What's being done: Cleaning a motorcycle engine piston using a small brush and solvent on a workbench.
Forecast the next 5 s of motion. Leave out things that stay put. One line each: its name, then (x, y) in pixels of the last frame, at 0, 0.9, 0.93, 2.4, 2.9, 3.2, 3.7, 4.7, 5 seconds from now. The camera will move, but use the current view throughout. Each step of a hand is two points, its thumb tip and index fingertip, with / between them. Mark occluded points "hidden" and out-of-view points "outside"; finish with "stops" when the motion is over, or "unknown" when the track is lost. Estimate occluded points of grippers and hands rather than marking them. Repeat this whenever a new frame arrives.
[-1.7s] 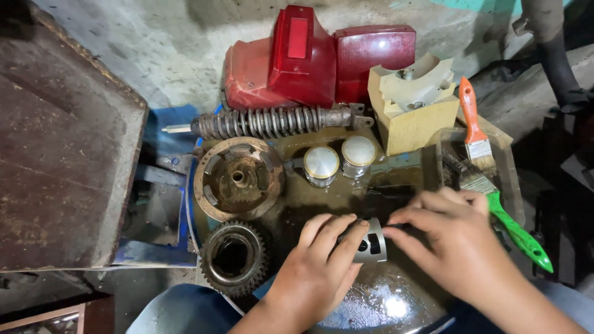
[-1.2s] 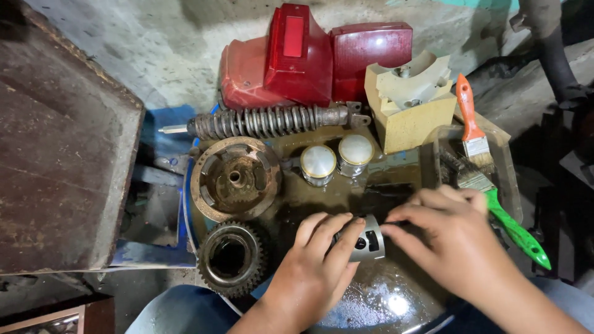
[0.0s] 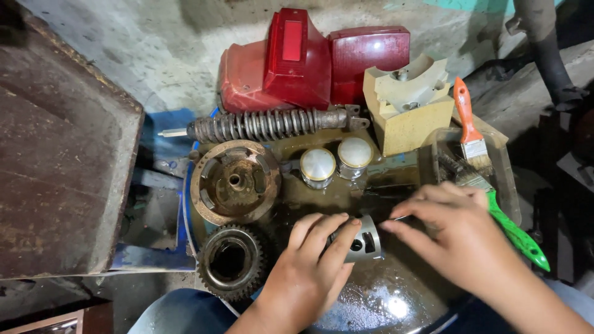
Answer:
small black cleaning brush: (402, 219) (393, 225) (394, 222) (396, 220) (400, 216) (392, 232) (392, 230) (389, 227) (397, 220)
right hand: (387, 233)/(391, 224) (379, 232)/(379, 229) (382, 231)/(383, 226) (381, 233)/(385, 224) (385, 230)/(389, 223) (378, 237)/(378, 232) (375, 235)/(378, 233) (377, 236)/(378, 231) (384, 234)/(387, 222)

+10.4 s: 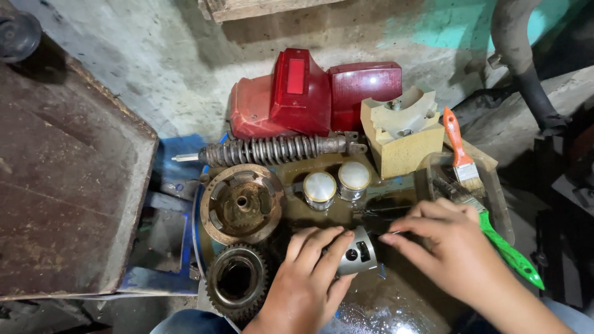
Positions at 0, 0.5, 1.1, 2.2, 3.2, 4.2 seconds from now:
small black cleaning brush: (398, 233) (396, 233) (392, 235) (386, 242) (401, 233) (406, 245)
right hand: (387, 246)/(388, 236) (385, 246)/(385, 236) (381, 247)/(383, 238) (377, 250)/(377, 242) (389, 243)/(386, 238) (392, 256)/(396, 254)

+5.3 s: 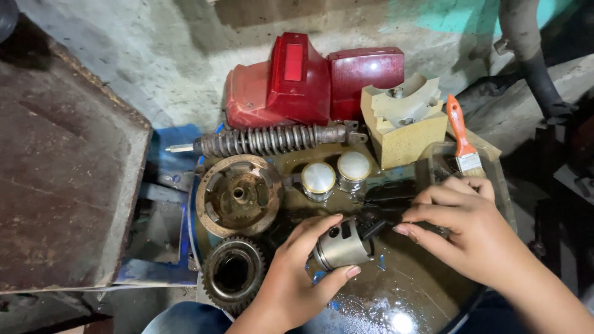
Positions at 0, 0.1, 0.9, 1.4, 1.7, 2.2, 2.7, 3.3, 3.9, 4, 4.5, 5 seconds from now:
silver piston with side port: (342, 246) (343, 246) (347, 248) (353, 254) (341, 242) (338, 256) (329, 271) (323, 275) (331, 248) (332, 244) (342, 240) (353, 253)
small black cleaning brush: (408, 223) (408, 225) (401, 221) (410, 204) (408, 209) (410, 211) (404, 215) (403, 208) (417, 193) (425, 190) (401, 221) (396, 237)
left hand: (354, 268)/(341, 219) (354, 269)/(341, 219) (357, 268)/(346, 226) (362, 272)/(353, 230) (338, 248)/(335, 220) (308, 244)/(338, 234) (312, 238)/(337, 233) (312, 237)/(333, 243) (314, 237)/(329, 223) (318, 238)/(328, 218) (353, 257)/(341, 219) (364, 272)/(355, 235)
right hand: (401, 235)/(403, 228) (399, 235)/(402, 228) (386, 228)/(399, 222) (403, 210)/(415, 205) (402, 217)/(406, 208) (403, 220)/(407, 212) (402, 223)/(404, 216) (403, 219)/(399, 207) (424, 202)/(421, 189) (433, 199)/(429, 186) (398, 237)/(396, 225) (389, 249)/(385, 242)

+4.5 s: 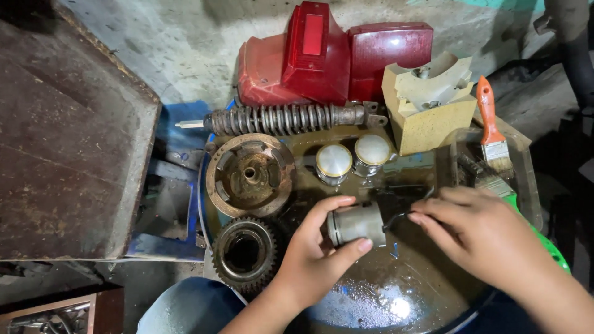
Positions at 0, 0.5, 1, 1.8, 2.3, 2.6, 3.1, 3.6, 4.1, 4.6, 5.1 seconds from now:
silver piston with side port: (356, 225) (369, 239) (364, 234) (360, 231) (364, 233) (358, 227) (366, 234) (359, 229) (367, 233) stops
small black cleaning brush: (420, 209) (413, 225) (416, 219) (426, 209) (416, 221) (422, 213) (411, 221) (425, 211) (410, 223) (412, 221) (419, 217)
left hand: (368, 244)/(356, 204) (379, 260)/(371, 222) (373, 254)/(364, 217) (369, 250)/(363, 214) (373, 252)/(366, 214) (368, 246)/(359, 209) (373, 253)/(365, 216) (368, 247)/(358, 209) (375, 254)/(367, 217) (372, 254)/(362, 220) (374, 259)/(365, 228)
right hand: (415, 226)/(414, 213) (405, 237)/(400, 230) (404, 228)/(401, 223) (416, 216)/(416, 218) (399, 230)/(399, 230) (408, 221)/(410, 221) (395, 229)/(397, 231) (414, 215)/(417, 219) (394, 230)/(394, 230) (399, 231)/(398, 230) (406, 225)/(409, 224)

